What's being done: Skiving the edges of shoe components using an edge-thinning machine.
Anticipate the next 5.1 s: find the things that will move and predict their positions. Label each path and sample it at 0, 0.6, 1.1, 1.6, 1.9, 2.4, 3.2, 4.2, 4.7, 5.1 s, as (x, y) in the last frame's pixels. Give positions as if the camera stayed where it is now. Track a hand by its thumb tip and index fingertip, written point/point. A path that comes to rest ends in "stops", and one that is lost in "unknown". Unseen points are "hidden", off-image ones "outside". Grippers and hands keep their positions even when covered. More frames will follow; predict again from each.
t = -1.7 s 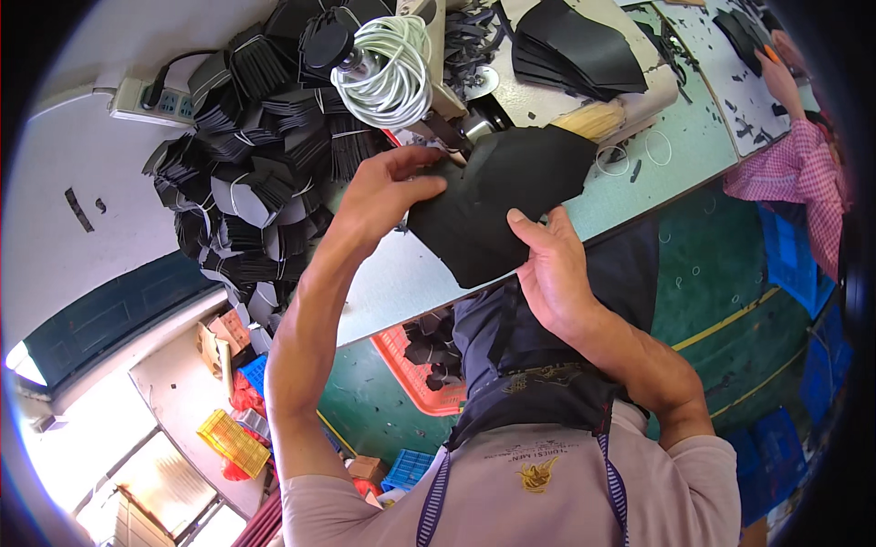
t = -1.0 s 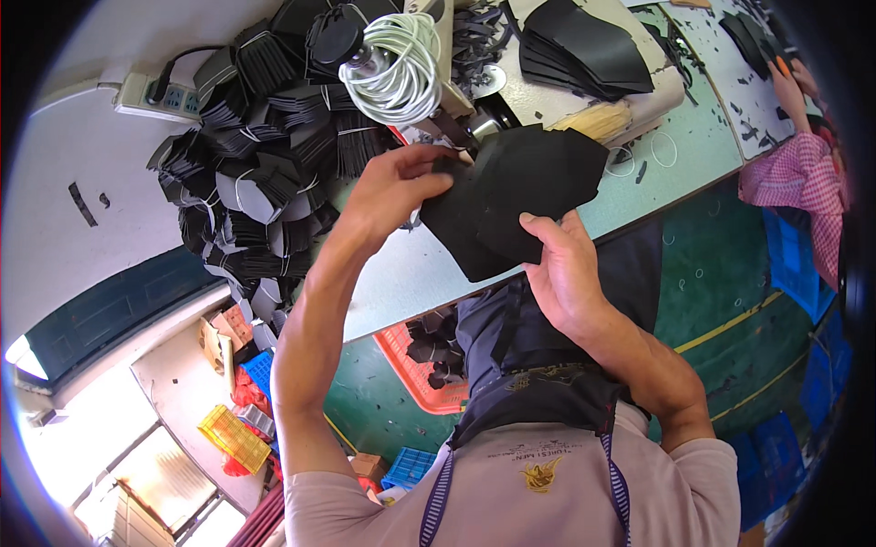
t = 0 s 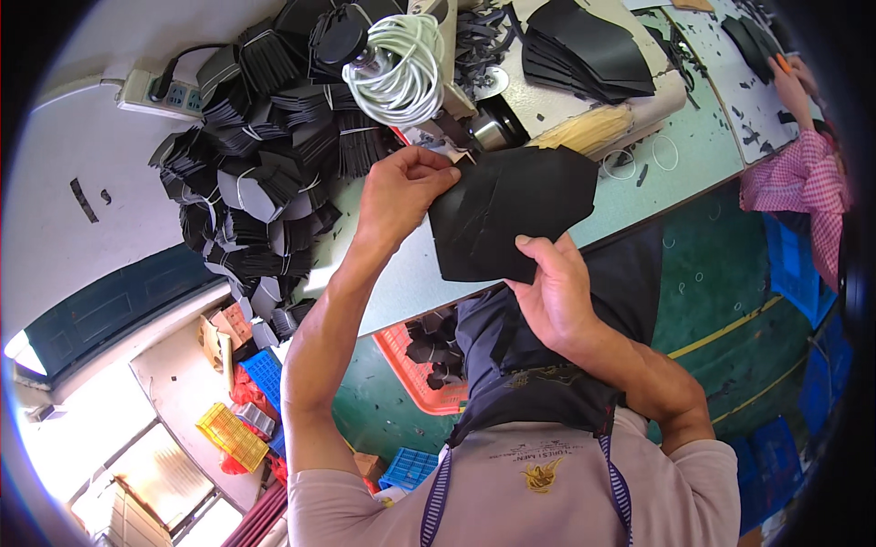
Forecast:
stack of black shoe pieces: (511, 212) (515, 370) (526, 387) (533, 380) (534, 369) (431, 226) (443, 208) (441, 206) (467, 198) (452, 205)
left hand: (451, 174)/(445, 171) (513, 310)/(519, 249) (505, 394)/(518, 339) (515, 387)/(529, 339) (517, 364)/(525, 320) (440, 192)/(442, 182) (445, 181)/(448, 171) stops
right hand: (525, 240)/(523, 208) (565, 364)/(523, 338) (542, 381)/(528, 356) (556, 377)/(536, 351) (550, 367)/(538, 320) (541, 170)/(544, 161) (544, 152)/(521, 136) (571, 153)/(541, 139) (551, 148)/(516, 125) (567, 152)/(534, 131)

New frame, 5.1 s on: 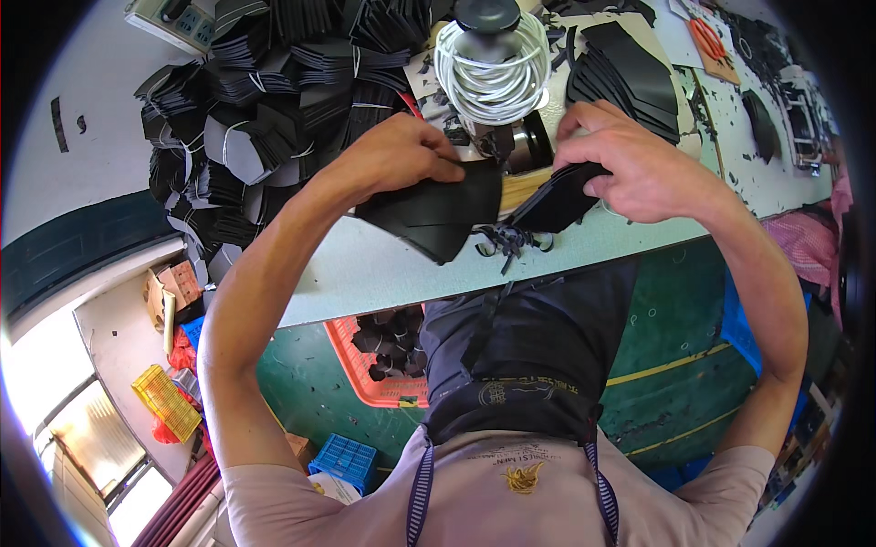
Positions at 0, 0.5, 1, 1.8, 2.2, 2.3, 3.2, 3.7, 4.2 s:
stack of black shoe pieces: (458, 205) (499, 196) (510, 194) (547, 204) (545, 275) (565, 260) (592, 225) (596, 220) (603, 231)
left hand: (458, 178)/(458, 166) (468, 177)/(464, 169) (464, 175)/(459, 170) (481, 194)/(485, 206) (529, 227)/(553, 238) (542, 218)/(563, 216) (564, 235)/(556, 211) (567, 233)/(559, 206) (575, 237)/(559, 210)
right hand: (587, 181)/(562, 153) (580, 177)/(556, 150) (580, 180)/(548, 144) (601, 202)/(569, 179) (588, 266)/(579, 259) (585, 235)/(579, 225) (625, 256)/(643, 251) (630, 271)/(634, 267) (638, 243)/(661, 237)

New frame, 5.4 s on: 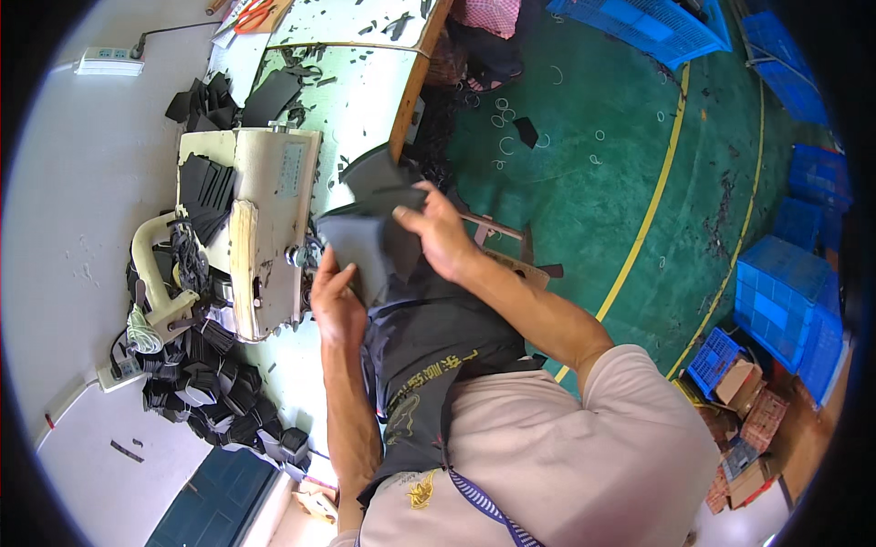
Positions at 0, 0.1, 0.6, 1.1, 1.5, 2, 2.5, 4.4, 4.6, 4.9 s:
stack of black shoe pieces: (372, 230) (368, 248) (352, 357) (346, 360) (345, 207) (389, 129) (390, 127) hidden hidden hidden
wooden chair: (509, 263) (509, 263) (509, 263) (509, 263) (509, 263) (552, 325) (559, 341) (565, 232) stops
single black shoe piece: hidden hidden hidden hidden hidden hidden hidden (482, 253) (463, 244) (518, 161)
left hand: (349, 265)/(346, 234) (360, 271)/(358, 248) (336, 355)/(342, 329) (350, 356)/(365, 325) (342, 200)/(339, 185) (388, 123)/(378, 111) (388, 124)/(377, 110) unknown
right hand: (397, 209)/(397, 191) (387, 237)/(383, 219) (336, 298)/(337, 284) (340, 328)/(350, 314) (432, 205)/(431, 201) (531, 272)/(532, 272) (566, 331)/(578, 334) (473, 250)/(481, 257) (467, 240)/(467, 247) (519, 163)/(523, 162)

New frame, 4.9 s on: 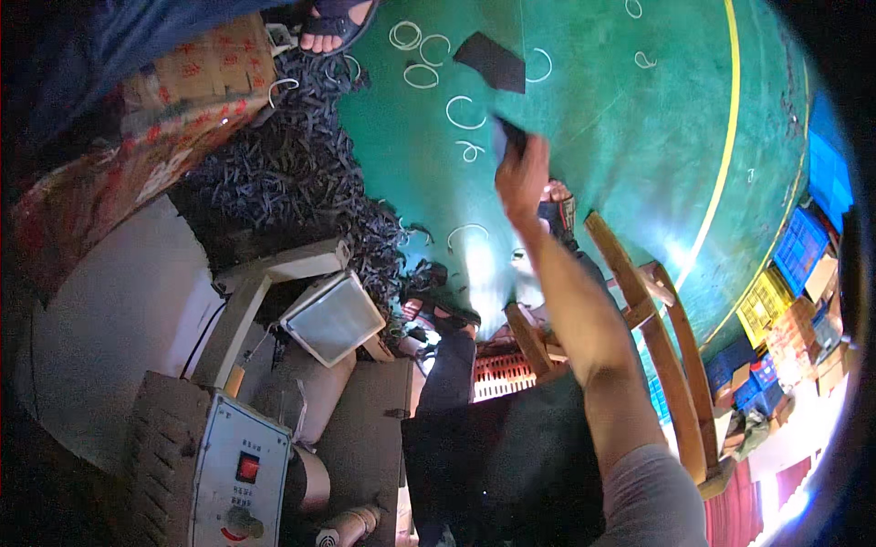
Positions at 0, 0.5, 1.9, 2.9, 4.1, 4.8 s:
single black shoe piece: (508, 139) (488, 46) hidden hidden hidden hidden
single black shoe piece: (491, 63) (472, 39) hidden hidden hidden hidden
flat dark grey shoe piece: outside outside outside (161, 521) hidden hidden
right hand: (513, 144)/(521, 136) (483, 80)/(488, 47) outside (146, 520)/(127, 511) (141, 544)/(131, 532) outside

